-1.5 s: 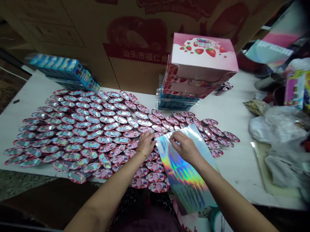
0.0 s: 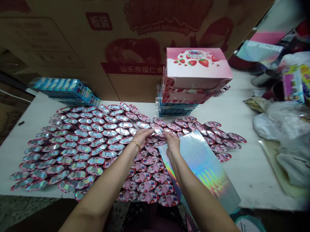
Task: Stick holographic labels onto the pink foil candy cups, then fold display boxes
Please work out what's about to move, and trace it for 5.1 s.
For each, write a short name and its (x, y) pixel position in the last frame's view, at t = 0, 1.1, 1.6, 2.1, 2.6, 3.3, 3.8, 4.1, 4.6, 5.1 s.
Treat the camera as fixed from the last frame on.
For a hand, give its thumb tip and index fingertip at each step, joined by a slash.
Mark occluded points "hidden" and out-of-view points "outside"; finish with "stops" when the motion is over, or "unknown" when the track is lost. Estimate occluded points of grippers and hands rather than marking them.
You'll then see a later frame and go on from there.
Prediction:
holographic label sheet: (200, 173) (200, 173) (202, 177) (198, 183) (199, 182) (198, 177) (198, 177) (198, 177) (198, 177) (196, 184)
holographic label strip: hidden hidden hidden hidden hidden (170, 139) (161, 126) (159, 122) stops
left hand: (154, 129)/(152, 131) (150, 122)/(150, 121) (167, 149)/(165, 146) (166, 145)/(165, 146) (167, 144)/(165, 146) (163, 139)/(166, 142) (155, 122)/(155, 126) (154, 118)/(154, 119) (154, 119)/(155, 117) (169, 144)/(166, 138)
right hand: (165, 131)/(164, 134) (165, 134)/(160, 130) (170, 147)/(166, 141) (174, 151)/(168, 146) (174, 151)/(168, 144) (179, 137)/(178, 139) (167, 127)/(166, 127) (166, 123)/(164, 125) (166, 124)/(164, 123) (182, 139)/(178, 135)

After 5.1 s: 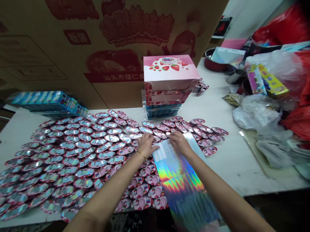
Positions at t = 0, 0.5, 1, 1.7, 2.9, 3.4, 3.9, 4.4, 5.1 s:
holographic label sheet: (184, 179) (187, 181) (192, 183) (194, 176) (194, 170) (192, 176) (192, 175) (198, 180) (204, 179)
holographic label strip: hidden hidden hidden (177, 146) (140, 143) (151, 139) hidden hidden hidden
holographic label strip: hidden hidden hidden hidden hidden hidden hidden (177, 145) (188, 149)
left hand: (158, 145)/(155, 140) (159, 143)/(158, 143) (160, 143)/(161, 142) (178, 168)/(179, 162) (134, 143)/(134, 143) (158, 148)/(155, 141) (165, 146)/(163, 146) (175, 147)/(176, 145) (175, 147)/(176, 147)
right hand: (170, 138)/(166, 136) (167, 146)/(162, 143) (177, 139)/(176, 142) (175, 136)/(174, 139) (145, 142)/(145, 143) (181, 137)/(176, 134) (174, 143)/(170, 142) (178, 142)/(177, 145) (197, 149)/(197, 152)

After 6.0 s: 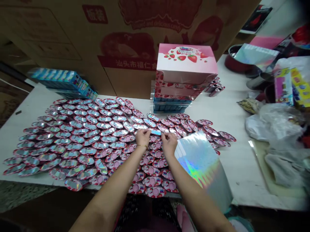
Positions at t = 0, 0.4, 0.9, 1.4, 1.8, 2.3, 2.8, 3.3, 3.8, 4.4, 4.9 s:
holographic label sheet: (202, 169) (202, 169) (199, 178) (204, 179) (209, 174) (209, 174) (209, 174) (204, 179) (212, 182) (206, 184) (209, 183)
holographic label strip: hidden hidden hidden (184, 142) (184, 138) (165, 129) stops
left hand: (151, 130)/(151, 132) (149, 129)/(148, 127) (175, 146)/(173, 143) (176, 143)/(174, 143) (170, 133)/(175, 138) (160, 126)/(159, 130) (159, 124)/(158, 123) (183, 145)/(181, 141) (181, 141)/(180, 141) stops
right hand: (163, 134)/(163, 136) (161, 133)/(162, 133) (186, 140)/(182, 136) (193, 149)/(191, 150) (195, 136)/(193, 137) (173, 131)/(171, 133) (169, 131)/(169, 132) (197, 139)/(193, 134) (201, 148)/(198, 148) (202, 144)/(196, 135) (213, 143)/(210, 144)

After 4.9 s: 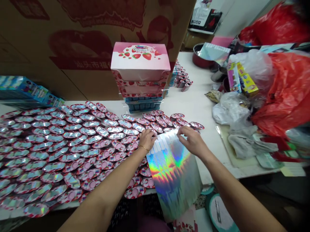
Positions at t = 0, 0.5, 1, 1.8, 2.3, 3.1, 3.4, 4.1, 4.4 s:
holographic label strip: hidden (161, 135) (165, 129) (143, 122) hidden hidden hidden hidden hidden
holographic label strip: hidden hidden hidden hidden hidden (168, 136) (168, 136) (168, 126) (158, 122)
left hand: (157, 138)/(155, 137) (157, 138)/(155, 137) (154, 132)/(157, 131) (138, 119)/(138, 121) (154, 126)/(153, 123) (165, 135)/(164, 136) (166, 135)/(164, 136) (159, 125)/(163, 128) (153, 121)/(152, 125)
right hand: (178, 134)/(176, 136) (167, 137)/(164, 138) (174, 125)/(175, 127) (149, 122)/(148, 124) (177, 125)/(173, 122) (170, 136)/(169, 134) (170, 135)/(169, 133) (178, 123)/(178, 125) (164, 121)/(164, 123)

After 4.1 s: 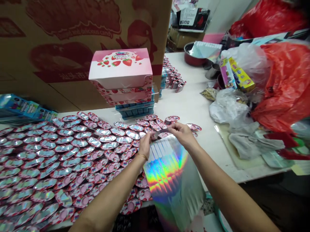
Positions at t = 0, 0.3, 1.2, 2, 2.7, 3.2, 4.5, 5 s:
holographic label sheet: (173, 179) (173, 179) (173, 179) (172, 178) (168, 172) (168, 172) (173, 175) (172, 177)
holographic label strip: (161, 132) (150, 128) (143, 123) hidden hidden hidden hidden hidden
holographic label strip: hidden hidden hidden (169, 137) (160, 129) (149, 117) stops
left hand: (151, 131)/(157, 134) (145, 127)/(145, 131) (144, 122)/(143, 120) (164, 138)/(162, 139) (155, 130)/(154, 131) (145, 117)/(144, 118) (166, 136)/(165, 137) (172, 136)/(171, 137)
right hand: (170, 128)/(170, 131) (156, 126)/(157, 128) (170, 123)/(168, 122) (176, 142)/(174, 144) (166, 127)/(166, 129) (156, 115)/(156, 117) (177, 135)/(175, 134) (177, 135)/(174, 135)

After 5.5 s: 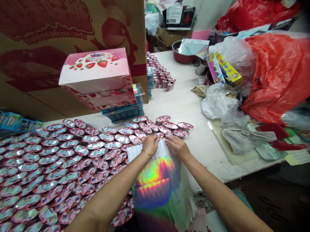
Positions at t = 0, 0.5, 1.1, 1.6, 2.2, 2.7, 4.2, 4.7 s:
holographic label sheet: (161, 183) (159, 183) (158, 180) (158, 180) (158, 180) (156, 192) (167, 182) (167, 182)
holographic label strip: hidden (160, 139) (156, 130) (151, 124) stops
left hand: (159, 138)/(159, 141) (158, 138)/(159, 139) (153, 131)/(153, 135) (147, 121)/(147, 123) (147, 121)/(148, 120) (155, 143)/(155, 135) (164, 139)/(163, 138) (165, 139)/(165, 138)
right hand: (168, 144)/(163, 141) (166, 143)/(161, 141) (164, 128)/(163, 129) (157, 127)/(156, 127) (156, 130)/(154, 126) (182, 142)/(178, 136) (175, 140)/(172, 135) (189, 140)/(188, 142)

